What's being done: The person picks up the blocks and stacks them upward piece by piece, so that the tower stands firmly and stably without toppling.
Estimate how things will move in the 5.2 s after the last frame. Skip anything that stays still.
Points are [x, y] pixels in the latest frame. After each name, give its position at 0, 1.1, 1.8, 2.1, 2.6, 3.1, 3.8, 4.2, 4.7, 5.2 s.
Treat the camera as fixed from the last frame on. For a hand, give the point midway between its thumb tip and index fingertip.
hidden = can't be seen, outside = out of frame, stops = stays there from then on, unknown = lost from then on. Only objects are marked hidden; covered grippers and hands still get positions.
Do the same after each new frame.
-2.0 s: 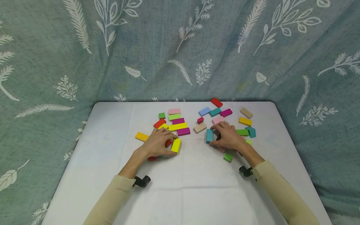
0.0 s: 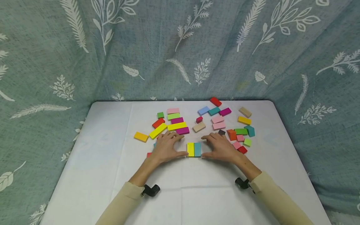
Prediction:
red block: hidden [164, 140] [173, 145] [180, 149] [183, 151] stops
dark brown block: [222, 133] [220, 136] [212, 141] [206, 148] [204, 150] stops
pink block: [219, 126] [219, 126] [219, 126] [219, 126] [219, 126] [219, 126] [219, 126] [218, 126] [218, 126] [196, 135]
left hand: [179, 144] [158, 140] [167, 144] [174, 149] [178, 150] stops
right hand: [195, 147] [214, 137] [206, 140] [199, 148] [197, 149] [197, 150] [201, 138] [210, 127] [210, 127] [188, 136]

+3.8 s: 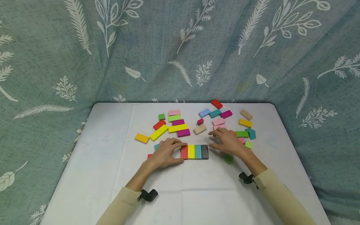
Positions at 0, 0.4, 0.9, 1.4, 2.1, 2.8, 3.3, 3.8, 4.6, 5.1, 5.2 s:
pink block: [219, 127] [219, 128] [219, 128] [197, 136] [187, 141] stops
pink block: [218, 122] [218, 122] [218, 122] [218, 122] [218, 122] [218, 122] [218, 122] [218, 122] [217, 121] [207, 132] [205, 135]
right hand: [202, 140] [211, 129] [211, 129] [189, 138] [180, 140] [179, 141] [181, 139] [205, 122] [210, 121] [200, 133] [198, 136]

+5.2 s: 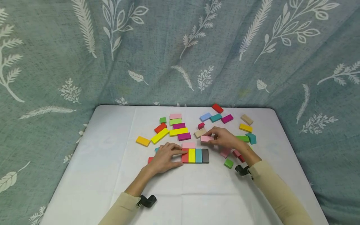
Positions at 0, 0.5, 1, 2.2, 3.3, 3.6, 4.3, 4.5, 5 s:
pink block: [206, 139] [201, 145] stops
plain wooden block: [200, 133] [200, 133] [200, 133] [200, 133] [192, 161] [191, 167] stops
right hand: [199, 139] [194, 143] [194, 144] [194, 133] [188, 161] [187, 167] [185, 168] stops

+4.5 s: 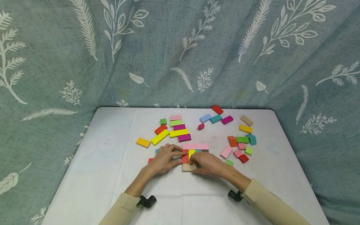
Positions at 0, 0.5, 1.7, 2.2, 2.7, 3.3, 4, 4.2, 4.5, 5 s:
pink block: [226, 152] [226, 152] [226, 152] [226, 152] [216, 158] [208, 169] [204, 168] stops
right hand: [185, 168] [184, 168] [220, 150] [219, 151] [210, 159] [203, 170] [201, 169] stops

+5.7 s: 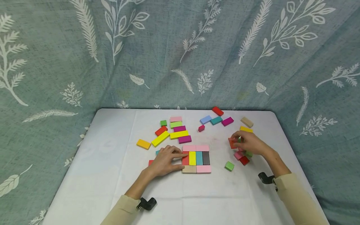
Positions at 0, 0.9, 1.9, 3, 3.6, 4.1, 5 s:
green rectangular block: hidden [242, 141] [208, 153] [191, 159] stops
right hand: [225, 142] [234, 141] [204, 147] [186, 153] [185, 153] [184, 153] [211, 135]

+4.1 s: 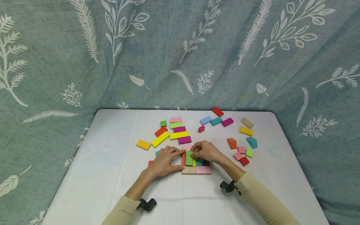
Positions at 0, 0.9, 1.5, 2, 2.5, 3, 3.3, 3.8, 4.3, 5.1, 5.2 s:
golden yellow block: [246, 131] [246, 131] [246, 131] [245, 131] [243, 131] [233, 129] [222, 138] [206, 155] [204, 158] stops
right hand: [184, 153] [211, 135] [237, 128] [238, 130] [236, 129] [224, 126] [214, 134] [199, 150] [197, 153] stops

